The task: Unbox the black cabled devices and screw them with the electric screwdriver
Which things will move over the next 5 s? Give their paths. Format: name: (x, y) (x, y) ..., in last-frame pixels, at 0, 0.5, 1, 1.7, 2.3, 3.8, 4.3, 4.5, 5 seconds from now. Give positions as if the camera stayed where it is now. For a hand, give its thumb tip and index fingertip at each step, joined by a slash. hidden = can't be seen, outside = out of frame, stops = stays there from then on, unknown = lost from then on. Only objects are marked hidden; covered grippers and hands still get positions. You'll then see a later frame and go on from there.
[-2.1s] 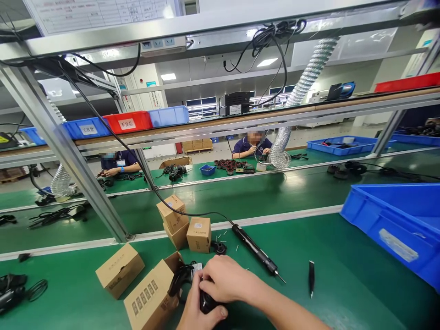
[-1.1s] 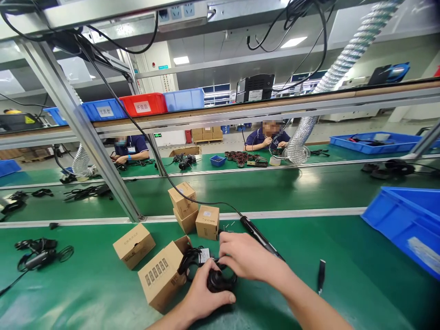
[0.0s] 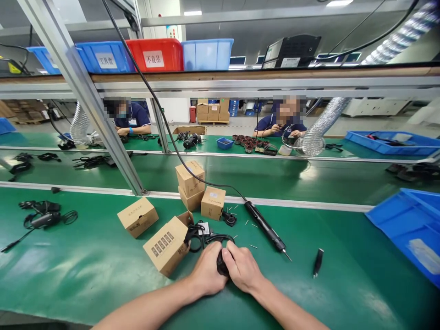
black pump cover with white shaft: hidden (229, 252) (240, 244) (230, 248) (230, 250) hidden hidden hidden (232, 255)
left hand: (227, 270)/(221, 262) (237, 276)/(225, 252) (231, 257)/(228, 252) (232, 263)/(229, 233) (236, 265)/(229, 251) unknown
right hand: (224, 249)/(228, 260) (231, 238)/(238, 252) (242, 225)/(235, 246) (231, 234)/(223, 237) (234, 246)/(233, 245) (279, 203)/(270, 205) (423, 23)/(410, 34) (408, 55)/(391, 60) (235, 243)/(228, 248)

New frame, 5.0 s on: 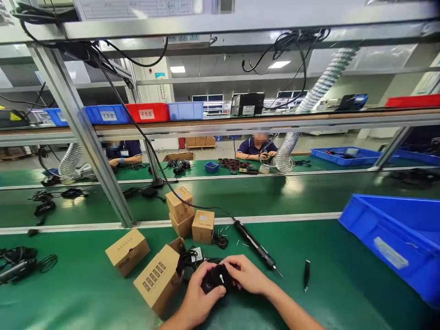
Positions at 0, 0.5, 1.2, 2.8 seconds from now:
black cabled pump body: (209, 281) (209, 284) (212, 291) outside
black pump cover with white shaft: (221, 276) (222, 280) (230, 262) hidden
left hand: (223, 289)/(218, 271) (225, 294)/(222, 272) (225, 319)/(215, 269) outside
right hand: (222, 262)/(218, 270) (219, 265)/(219, 275) (231, 247)/(228, 255) unknown

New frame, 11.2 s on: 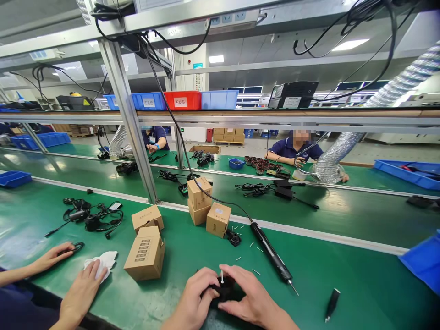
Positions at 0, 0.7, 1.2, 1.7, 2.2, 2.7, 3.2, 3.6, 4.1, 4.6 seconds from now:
black pump cover with white shaft: (226, 288) (211, 282) (106, 241) (89, 240) (96, 241) stops
black ring bracket: (198, 286) (198, 286) (198, 286) (198, 286) (203, 288) (217, 269) (234, 252) (245, 245) (220, 276) hidden
printed cardboard box: (145, 253) (145, 253) (145, 253) (145, 253) (145, 253) (182, 262) (204, 272) (231, 284) (217, 274) (208, 273)
left hand: (216, 289)/(219, 292) (202, 286)/(208, 275) (108, 244)/(111, 240) (96, 241)/(91, 234) (159, 275)/(145, 238) (164, 277)/(164, 239) unknown

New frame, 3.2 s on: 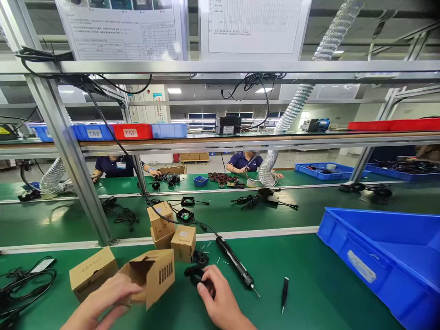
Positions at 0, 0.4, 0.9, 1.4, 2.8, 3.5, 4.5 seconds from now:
black ring bracket: (198, 276) (205, 264) (176, 308) hidden hidden hidden hidden
printed cardboard box: (165, 314) (192, 314) (177, 308) (174, 315) (168, 320) (163, 318) (162, 318)
right hand: (200, 287)/(202, 288) (212, 282)/(212, 275) (201, 315)/(195, 295) outside/(190, 281) outside/(169, 327) (184, 322)/(176, 313) outside

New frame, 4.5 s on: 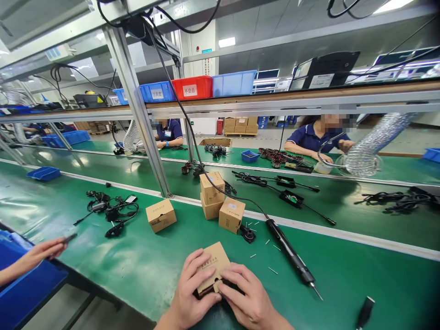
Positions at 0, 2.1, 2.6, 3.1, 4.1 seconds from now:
small cardboard box with lid tab: (161, 215) (161, 215) (161, 215) (163, 214) (205, 251)
left hand: (217, 296)/(215, 271) (160, 221)/(163, 215) (161, 221)/(164, 217) (166, 217)/(161, 203) (202, 277)/(184, 232)

